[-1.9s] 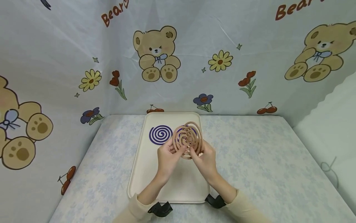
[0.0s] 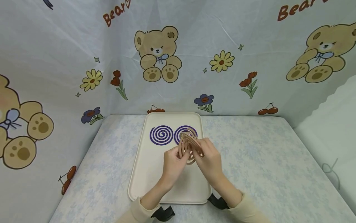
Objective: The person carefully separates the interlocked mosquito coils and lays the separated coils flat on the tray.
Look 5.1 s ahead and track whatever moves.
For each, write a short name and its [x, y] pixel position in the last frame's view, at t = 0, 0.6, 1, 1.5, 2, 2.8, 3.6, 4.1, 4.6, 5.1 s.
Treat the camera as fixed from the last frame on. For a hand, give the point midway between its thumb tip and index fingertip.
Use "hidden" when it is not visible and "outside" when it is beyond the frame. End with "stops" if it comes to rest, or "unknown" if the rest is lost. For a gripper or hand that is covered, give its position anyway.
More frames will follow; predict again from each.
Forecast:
tan spiral mosquito coil: [187, 149] [184, 135] [186, 142] [185, 142] [183, 143] [200, 143] [191, 139] [189, 139] [185, 139] [186, 140]
tan spiral mosquito coil: [191, 144] [185, 134] [187, 141] [186, 141] [184, 142] [202, 141] [193, 138] [193, 137] [193, 136] [190, 137]
left hand: [192, 152] [187, 141] [181, 137] [178, 135] [182, 139] [202, 152] [195, 149] [193, 147] stops
right hand: [195, 147] [187, 145] [203, 134] [201, 137] [188, 148] [203, 138] [195, 141] [193, 141] [191, 142] [207, 136]

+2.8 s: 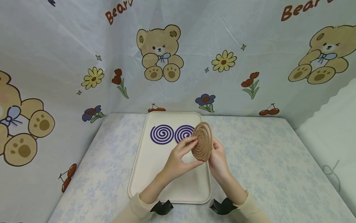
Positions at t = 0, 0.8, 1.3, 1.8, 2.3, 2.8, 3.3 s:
tan spiral mosquito coil: [201, 143] [193, 139] [191, 139] [187, 138] [187, 140] [186, 142] [179, 139]
tan spiral mosquito coil: [203, 141] [194, 138] [194, 136] [194, 136] [192, 137] [199, 141] [201, 139]
left hand: [203, 153] [196, 148] [194, 146] [194, 145] [195, 146] [194, 147] [176, 134]
right hand: [205, 138] [196, 141] [195, 141] [193, 142] [208, 136] [206, 133] [211, 131]

